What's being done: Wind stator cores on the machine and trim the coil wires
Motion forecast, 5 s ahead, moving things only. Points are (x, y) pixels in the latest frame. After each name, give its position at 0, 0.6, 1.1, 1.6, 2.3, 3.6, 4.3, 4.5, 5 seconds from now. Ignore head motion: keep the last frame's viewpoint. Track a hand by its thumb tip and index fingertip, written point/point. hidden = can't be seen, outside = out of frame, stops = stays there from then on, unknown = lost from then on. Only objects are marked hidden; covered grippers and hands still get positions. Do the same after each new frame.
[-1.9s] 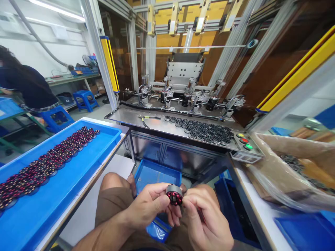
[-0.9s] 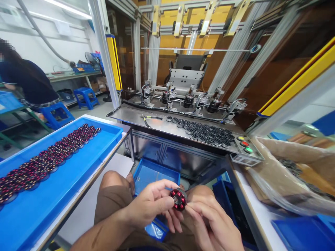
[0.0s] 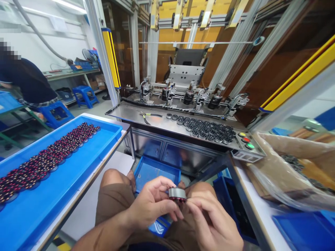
stator with red copper windings: (177, 195) (177, 200) (177, 204) (180, 209) (174, 195) (173, 193) (177, 194) (177, 192) (174, 183)
left hand: (179, 209)/(176, 191) (179, 214)/(177, 187) (177, 214)/(180, 193) (178, 201)/(185, 210) (177, 213)/(173, 193) (167, 211)/(162, 180) (179, 213)/(173, 178) (175, 200)/(177, 184) (172, 192)/(172, 178)
right hand: (191, 199)/(187, 206) (179, 191)/(178, 205) (182, 191)/(181, 208) (193, 206)/(186, 210) (189, 199)/(182, 204) (189, 188)/(187, 199) (190, 183)/(188, 197) (194, 184)/(190, 197) (183, 190)/(171, 201)

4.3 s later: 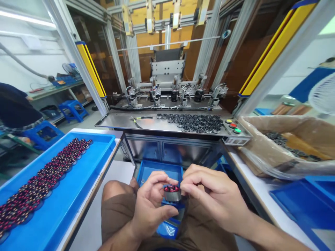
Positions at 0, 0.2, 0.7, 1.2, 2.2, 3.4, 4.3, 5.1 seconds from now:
stator with red copper windings: (172, 193) (172, 191) (169, 183) (177, 189) (170, 195) (123, 177) (148, 182) (155, 187)
green and black wire cutters: (137, 120) (137, 120) (137, 120) (137, 120) (137, 120) (134, 120) hidden (180, 213)
left hand: (177, 212)/(167, 178) (172, 200)/(172, 183) (168, 192)/(167, 178) (177, 204)/(172, 178) (175, 204)/(174, 182) (126, 181)/(124, 170) (153, 188)/(151, 174) (160, 193)/(158, 179)
right hand: (182, 180)/(183, 194) (185, 180)/(184, 193) (178, 189)/(170, 202) (179, 194)/(179, 183) (192, 184)/(192, 194) (134, 124)/(136, 118) unknown

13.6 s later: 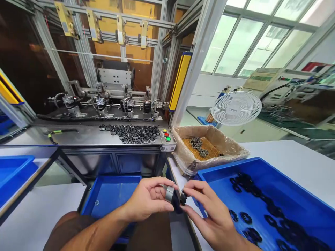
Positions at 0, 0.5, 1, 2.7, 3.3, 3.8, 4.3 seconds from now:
bare steel stator core: (170, 194) (179, 208) (180, 213) (156, 195) (176, 208) (174, 209) (175, 212)
black plastic stator end cap: (183, 198) (186, 212) (186, 217) (152, 195) (171, 207) (169, 208) (170, 210)
left hand: (176, 211)/(175, 186) (187, 232)/(184, 197) (185, 236)/(185, 200) (161, 208)/(163, 185) (187, 228)/(181, 198) (183, 228)/(180, 199) (184, 238)/(181, 201)
right hand: (188, 195)/(182, 187) (191, 213)/(185, 205) (189, 227)/(187, 209) (224, 170)/(226, 178) (184, 219)/(186, 221) (189, 211)/(181, 205) (187, 214)/(181, 204)

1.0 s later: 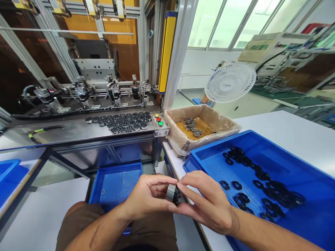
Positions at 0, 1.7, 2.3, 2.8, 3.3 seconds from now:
bare steel stator core: (171, 193) (147, 180) (168, 189) (165, 190) (166, 193)
black plastic stator end cap: (177, 196) (143, 180) (163, 188) (161, 190) (161, 192)
left hand: (176, 214)/(176, 181) (152, 191)/(154, 169) (177, 206)/(173, 179) (175, 206)/(172, 180) (175, 215)/(172, 182)
right hand: (179, 205)/(177, 189) (218, 147)/(219, 154) (174, 198)/(177, 199) (180, 191)/(172, 185) (178, 193)/(171, 185)

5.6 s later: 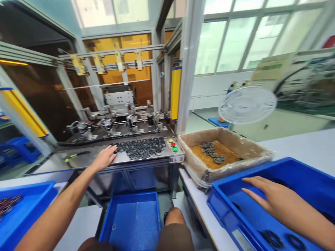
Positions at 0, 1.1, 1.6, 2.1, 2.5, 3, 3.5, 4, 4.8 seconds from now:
bare steel stator core: hidden hidden hidden (204, 176) (179, 206) (188, 226) (186, 227) (184, 226) (191, 223)
black plastic stator end cap: hidden hidden hidden hidden (207, 191) (194, 231) (192, 233) (191, 234) (185, 225)
left hand: (114, 153)/(117, 149) (246, 171)/(249, 169) (237, 161)/(236, 157) (208, 187)/(207, 168) (187, 226)/(183, 199) outside/(193, 218) outside/(193, 219) (191, 246)/(188, 214) (196, 236)/(197, 203)

